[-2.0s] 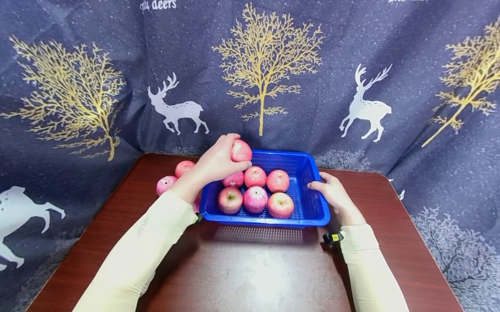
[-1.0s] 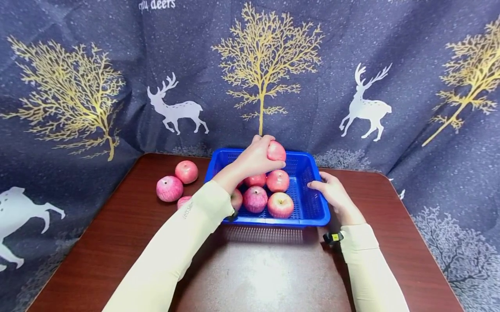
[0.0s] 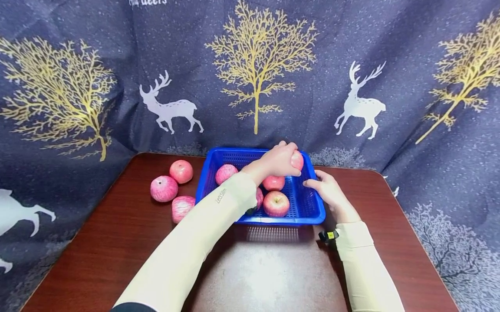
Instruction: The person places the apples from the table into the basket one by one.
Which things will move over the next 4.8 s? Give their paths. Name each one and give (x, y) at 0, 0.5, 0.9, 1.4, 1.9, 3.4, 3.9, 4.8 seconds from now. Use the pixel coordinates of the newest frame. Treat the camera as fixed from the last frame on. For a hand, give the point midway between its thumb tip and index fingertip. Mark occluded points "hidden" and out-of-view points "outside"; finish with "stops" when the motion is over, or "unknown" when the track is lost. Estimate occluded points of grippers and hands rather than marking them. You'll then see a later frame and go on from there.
left hand: (298, 161) (299, 167) (300, 169) (298, 169) (293, 160) (229, 139) (207, 139) (173, 157)

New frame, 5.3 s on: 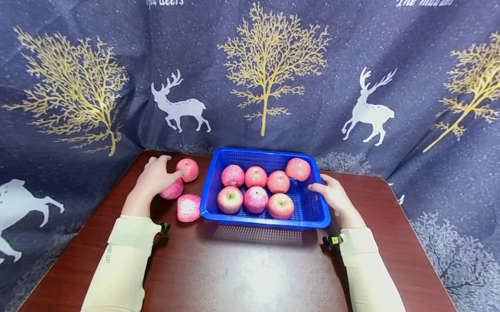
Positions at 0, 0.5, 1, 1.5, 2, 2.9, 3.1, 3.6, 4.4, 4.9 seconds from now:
pink striped apple: (171, 187) (171, 187) (171, 186) (171, 185) (171, 185) (163, 179) (164, 174) (171, 165) (198, 154) (220, 151)
left hand: (174, 164) (174, 173) (179, 183) (179, 184) (179, 185) (169, 178) (168, 170) (175, 161) (200, 149) (223, 148)

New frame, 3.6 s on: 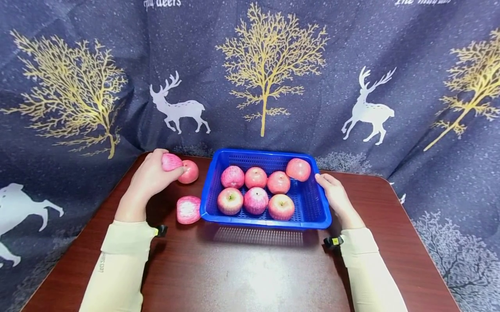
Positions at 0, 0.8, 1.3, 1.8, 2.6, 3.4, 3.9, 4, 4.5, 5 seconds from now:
pink striped apple: (170, 166) (196, 156) (219, 152) (243, 154) (276, 164) (291, 177) (299, 185) (299, 186) (299, 188) (303, 190)
left hand: (175, 162) (199, 151) (223, 149) (246, 153) (280, 164) (297, 173) (305, 190) stops

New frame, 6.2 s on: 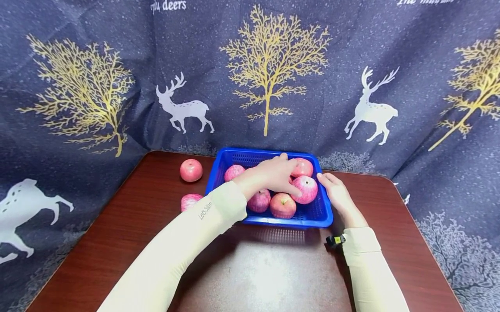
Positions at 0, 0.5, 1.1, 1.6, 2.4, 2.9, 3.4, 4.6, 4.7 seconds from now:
left hand: (300, 180) (283, 170) (259, 156) (235, 143) (205, 137) (198, 144) (195, 148) (200, 161) (201, 162)

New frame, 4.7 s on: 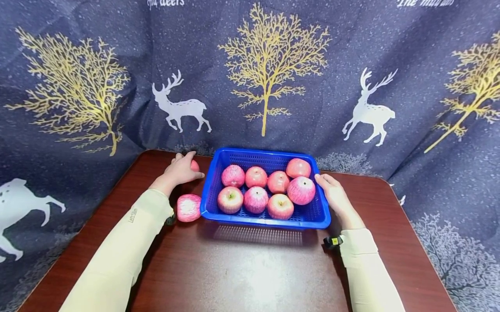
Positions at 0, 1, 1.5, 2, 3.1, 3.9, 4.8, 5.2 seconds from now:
small red apple: (189, 169) (189, 169) (188, 168) (189, 163) (211, 141) (245, 153) (266, 170) (272, 174)
left hand: (198, 162) (196, 167) (195, 165) (194, 159) (216, 137) (252, 151) (275, 173) (282, 176)

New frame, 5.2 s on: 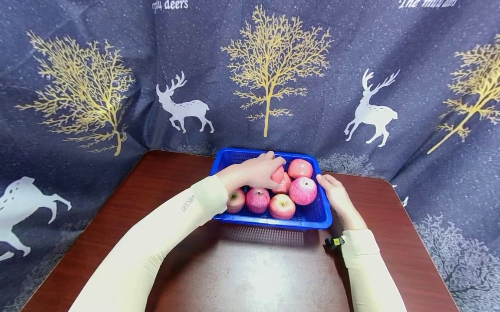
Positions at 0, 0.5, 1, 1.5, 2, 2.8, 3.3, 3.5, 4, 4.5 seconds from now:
small red apple: (273, 174) (275, 178) (274, 180) (272, 182) stops
left hand: (283, 176) (285, 184) (281, 187) (279, 189) (279, 186) (269, 173) (252, 152) (239, 146) (216, 142) (205, 155)

